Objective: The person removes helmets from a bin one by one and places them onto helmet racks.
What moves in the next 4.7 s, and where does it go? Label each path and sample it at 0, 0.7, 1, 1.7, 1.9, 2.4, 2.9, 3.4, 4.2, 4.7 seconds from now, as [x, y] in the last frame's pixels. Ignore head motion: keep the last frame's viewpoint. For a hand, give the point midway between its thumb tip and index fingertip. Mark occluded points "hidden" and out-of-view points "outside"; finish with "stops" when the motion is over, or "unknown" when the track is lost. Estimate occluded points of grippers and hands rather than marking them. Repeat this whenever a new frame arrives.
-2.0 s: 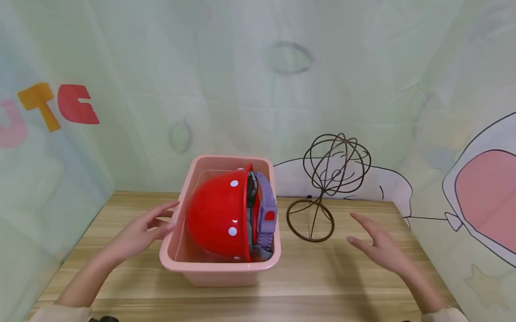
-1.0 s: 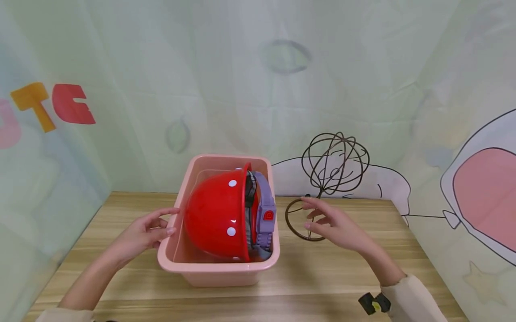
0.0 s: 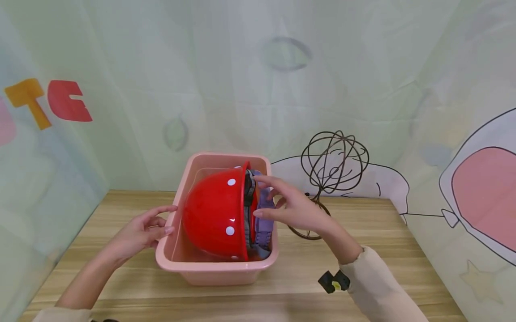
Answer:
right hand: [247, 196] [235, 196] [232, 196] [229, 197] [230, 198] [230, 198] [230, 200] [230, 201] [235, 203] [237, 203]

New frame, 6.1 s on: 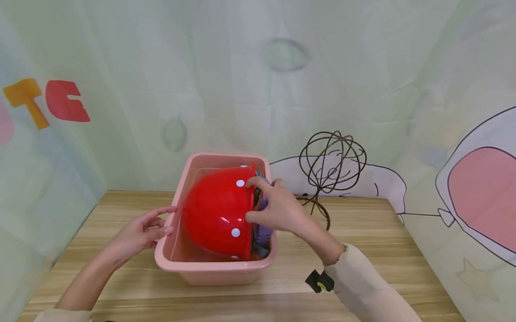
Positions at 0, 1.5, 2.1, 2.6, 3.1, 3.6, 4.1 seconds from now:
right hand: [237, 201] [250, 194] [255, 194] [257, 193] [256, 192] [251, 190] [255, 193]

